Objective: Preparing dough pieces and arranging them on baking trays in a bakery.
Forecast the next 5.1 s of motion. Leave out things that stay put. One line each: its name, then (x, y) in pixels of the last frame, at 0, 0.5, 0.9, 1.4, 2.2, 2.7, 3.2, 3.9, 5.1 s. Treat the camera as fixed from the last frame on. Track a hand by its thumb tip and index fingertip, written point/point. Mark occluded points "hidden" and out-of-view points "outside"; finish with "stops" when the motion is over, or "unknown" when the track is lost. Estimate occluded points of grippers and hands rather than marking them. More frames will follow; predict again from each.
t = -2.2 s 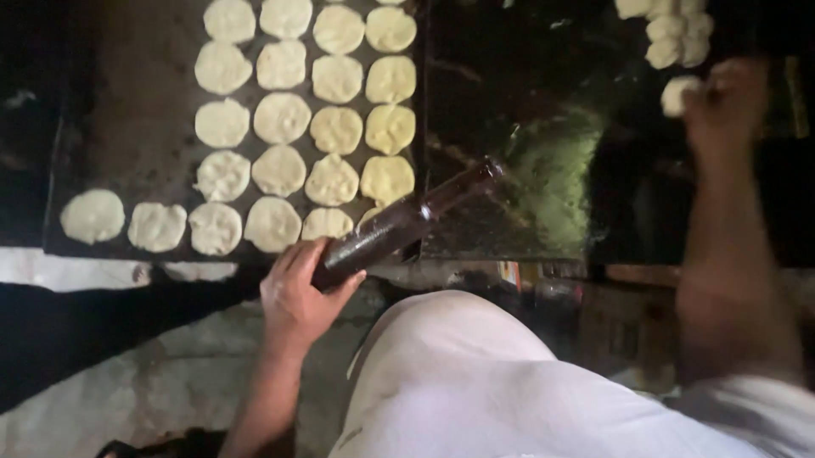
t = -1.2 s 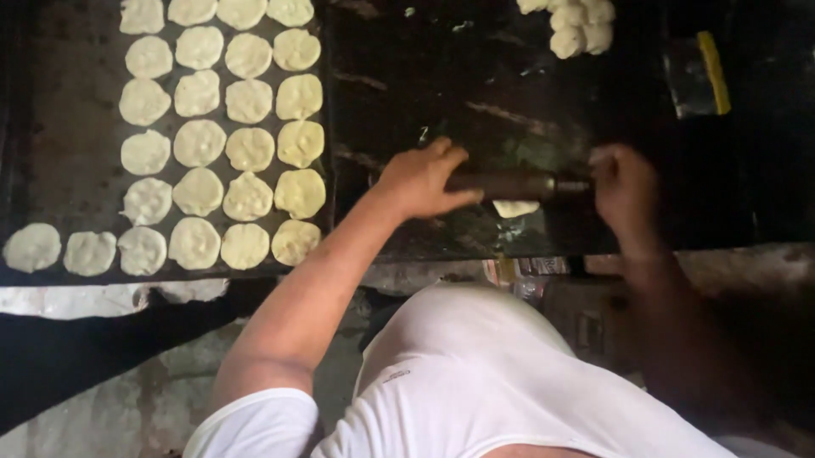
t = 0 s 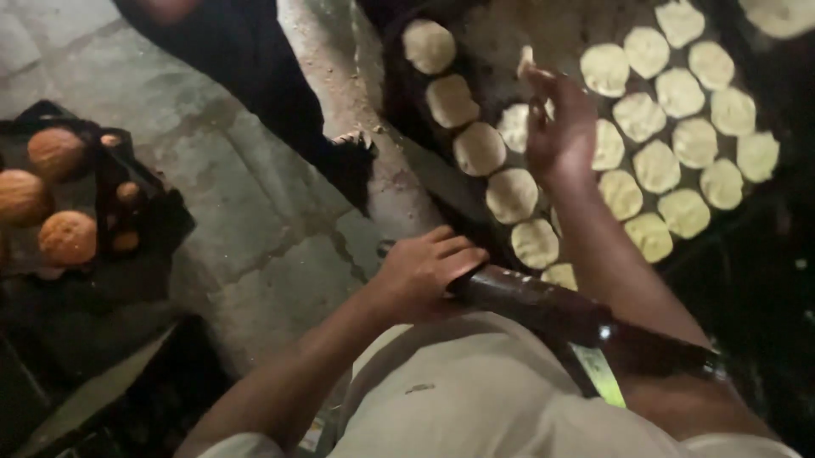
dark wooden rolling pin: (548, 307) (503, 235) (507, 225) (480, 213) (504, 246) (618, 307) (683, 401) outside (562, 360)
pale dough piece: (526, 62) (475, 61) (471, 62) (475, 54) (479, 88) stops
pale dough piece: hidden hidden hidden hidden hidden (706, 389) outside outside (627, 426)
left hand: (472, 307)/(485, 255) (437, 253)/(441, 206) (442, 246)/(447, 194) (416, 241)/(419, 193) (465, 265)/(459, 219) (562, 320)/(571, 277) (623, 401)/(641, 358) (706, 457)/(720, 412) (492, 342)/(515, 298)
right hand: (535, 111)/(534, 85) (498, 45)/(497, 24) (475, 71)/(490, 63) (478, 38)/(481, 25) outside (701, 397)/(730, 376) outside outside (663, 438)/(669, 413)

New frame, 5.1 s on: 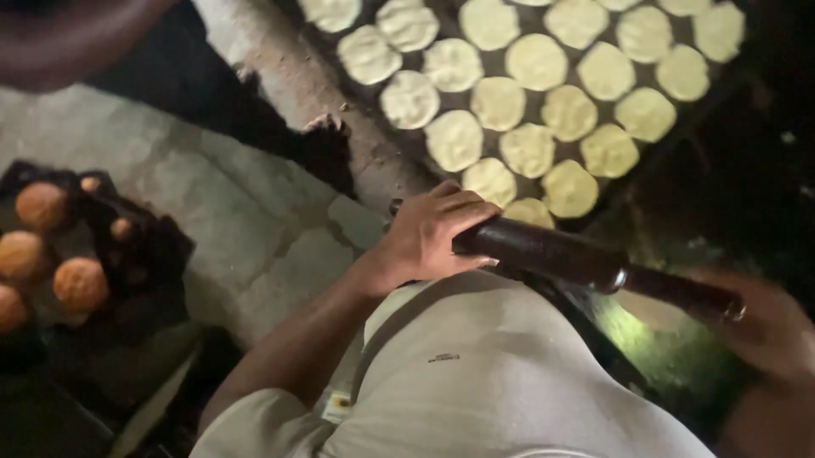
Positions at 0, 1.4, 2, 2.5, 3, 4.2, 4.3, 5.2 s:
dark wooden rolling pin: (560, 258) (419, 202) (521, 188) (539, 181) (651, 242) (649, 378) (630, 366) (454, 210)
pale dough piece: (652, 309) (399, 3) stops
pale dough piece: hidden hidden outside outside (737, 362) (711, 367) (703, 371) (464, 18)
left hand: (489, 264)/(497, 212) (391, 243)/(368, 213) (484, 232)/(470, 213) (505, 223)/(496, 190) (589, 266)/(588, 217) (593, 351)/(647, 334) (565, 342)/(615, 312) (399, 239)/(389, 194)
right hand: (690, 311)/(692, 284) (668, 95)/(663, 90) outside (659, 266)/(678, 232) (675, 364)/(721, 334) (701, 360)/(715, 361) (705, 380)/(717, 374) (500, 52)/(486, 41)

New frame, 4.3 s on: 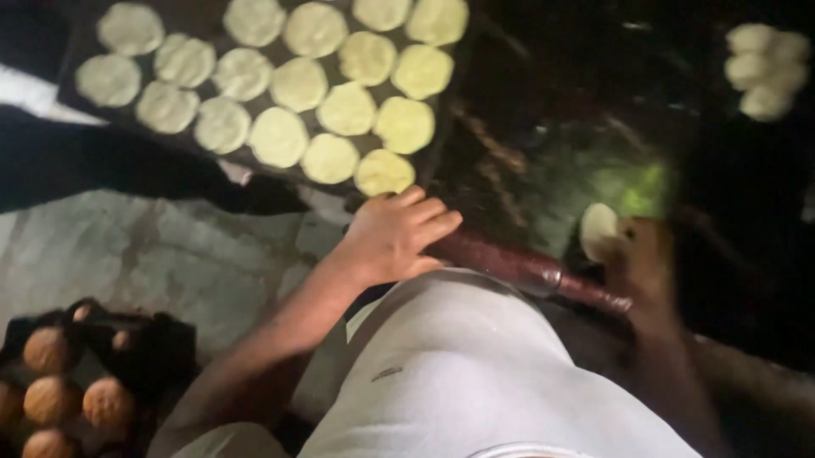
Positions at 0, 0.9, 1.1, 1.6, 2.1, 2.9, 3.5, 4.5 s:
dark wooden rolling pin: (497, 261) (260, 191) (254, 181) (295, 171) (337, 184) (513, 143) (609, 163) (382, 217)
pale dough piece: (600, 232) (185, 7) (191, 14) stops
pale dough piece: hidden hidden hidden hidden (756, 100) (594, 200) (616, 197) (621, 238)
left hand: (435, 266)/(459, 217) (235, 241)/(203, 204) (236, 233)/(203, 196) (271, 216)/(241, 189) (302, 222)/(270, 183) (471, 183)/(450, 136) (594, 166)/(578, 127) (334, 247)/(309, 201)
right hand: (621, 239)/(625, 228) (255, 21)/(240, 18) (275, 25)/(256, 8) (545, 38)/(527, 23) (758, 121)/(767, 117) (582, 218)/(613, 180) (718, 176)/(706, 186) (621, 222)/(632, 205)

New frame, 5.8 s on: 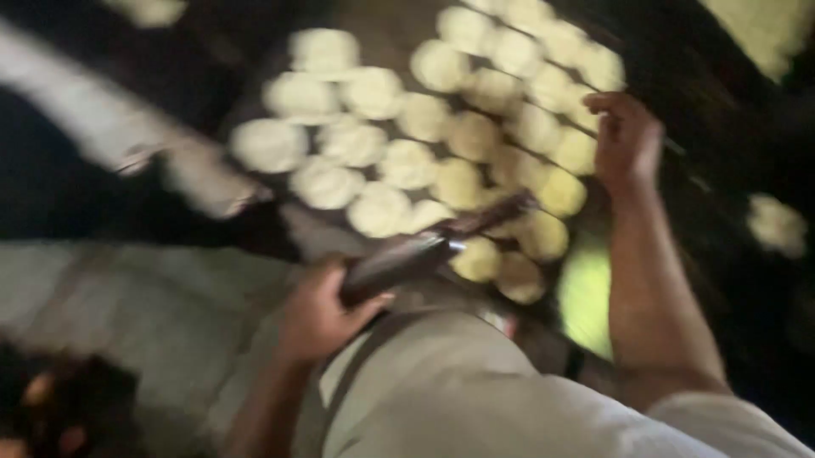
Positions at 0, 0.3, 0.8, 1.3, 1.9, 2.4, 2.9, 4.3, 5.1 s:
dark wooden rolling pin: (418, 254) (444, 253) (503, 240) (615, 257) (672, 298) (643, 337) (576, 332) (367, 261) (448, 279)
pale dough piece: hidden hidden (628, 242) (656, 330) (691, 332) (691, 332) (695, 359) (369, 60) (369, 60)
left hand: (390, 299)/(360, 267) (418, 291)/(391, 255) (467, 286)/(443, 252) (575, 283)/(563, 245) (658, 300)/(653, 257) (606, 326)/(642, 307) (515, 337)/(523, 292) (327, 293)/(306, 262) (413, 307)/(394, 269)
right hand: (612, 115)/(592, 105) (739, 195)/(757, 172) (627, 253)/(632, 218) (658, 350)/(686, 312) (740, 339)/(745, 330) (680, 331)/(681, 320) (699, 354)/(701, 343) (567, 111)/(562, 109) (670, 261)/(680, 243)

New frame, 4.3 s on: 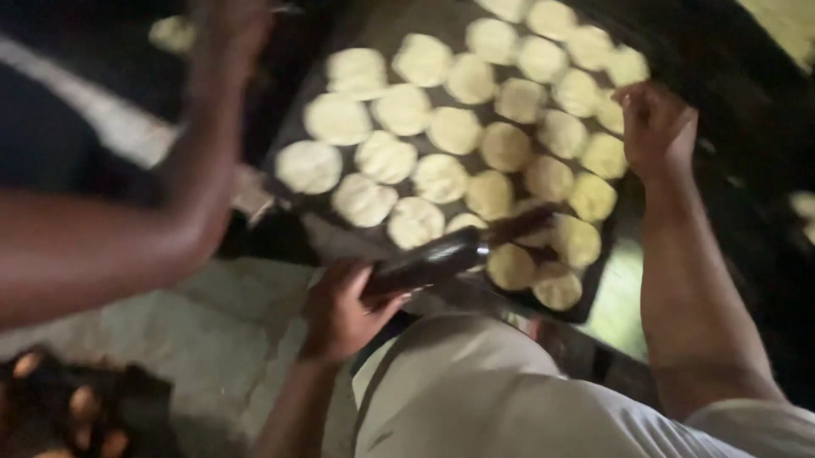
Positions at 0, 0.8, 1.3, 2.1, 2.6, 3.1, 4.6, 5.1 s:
dark wooden rolling pin: (439, 258) (521, 272) (644, 274) (713, 285) (686, 318) (609, 296) (537, 280) (598, 268)
pale dough piece: hidden (718, 247) (718, 318) (713, 312) (700, 302) (715, 321) (399, 37) (399, 37)
pale dough piece: hidden outside outside outside outside hidden (809, 199) (684, 304)
left hand: (401, 293)/(378, 263) (488, 303)/(469, 266) (601, 296)/(597, 259) (711, 275)/(683, 242) (645, 315)/(685, 294) (543, 305)/(554, 260) (503, 307)/(491, 270) (566, 299)/(557, 264)
right hand: (628, 94)/(621, 93) (726, 243)/(739, 224) (698, 317)/(713, 294) (794, 305)/(780, 308) (719, 304)/(722, 299) (714, 309)/(719, 293) outside (674, 310)/(708, 291)

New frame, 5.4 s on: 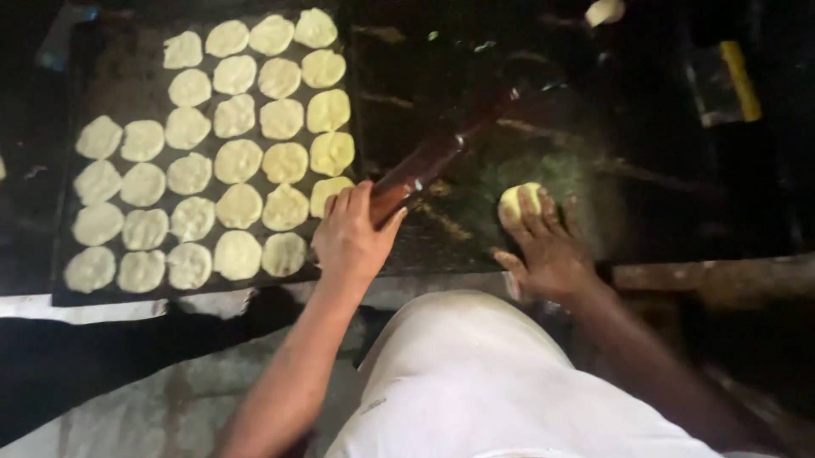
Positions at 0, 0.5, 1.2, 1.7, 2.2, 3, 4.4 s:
dark wooden rolling pin: (427, 163) (531, 163) (425, 274) (269, 286) (236, 309) (335, 270) (529, 180)
pale dough piece: (522, 202) (541, 196) (547, 208) (272, 178) (166, 102) (166, 102) hidden
pale dough piece: (605, 11) (605, 11) (605, 11) hidden hidden (593, 5) (546, 203)
left hand: (401, 212)/(368, 182) (503, 179)/(482, 139) (381, 303)/(376, 253) (257, 328)/(219, 298) (225, 350)/(202, 330) (312, 311)/(283, 279) (509, 196)/(502, 155)
right hand: (506, 244)/(517, 197) (623, 135)/(617, 139) (569, 214)/(566, 195) (296, 136)/(294, 137) (244, 85)/(240, 89) (536, 29)/(539, 19) (624, 160)/(624, 168)

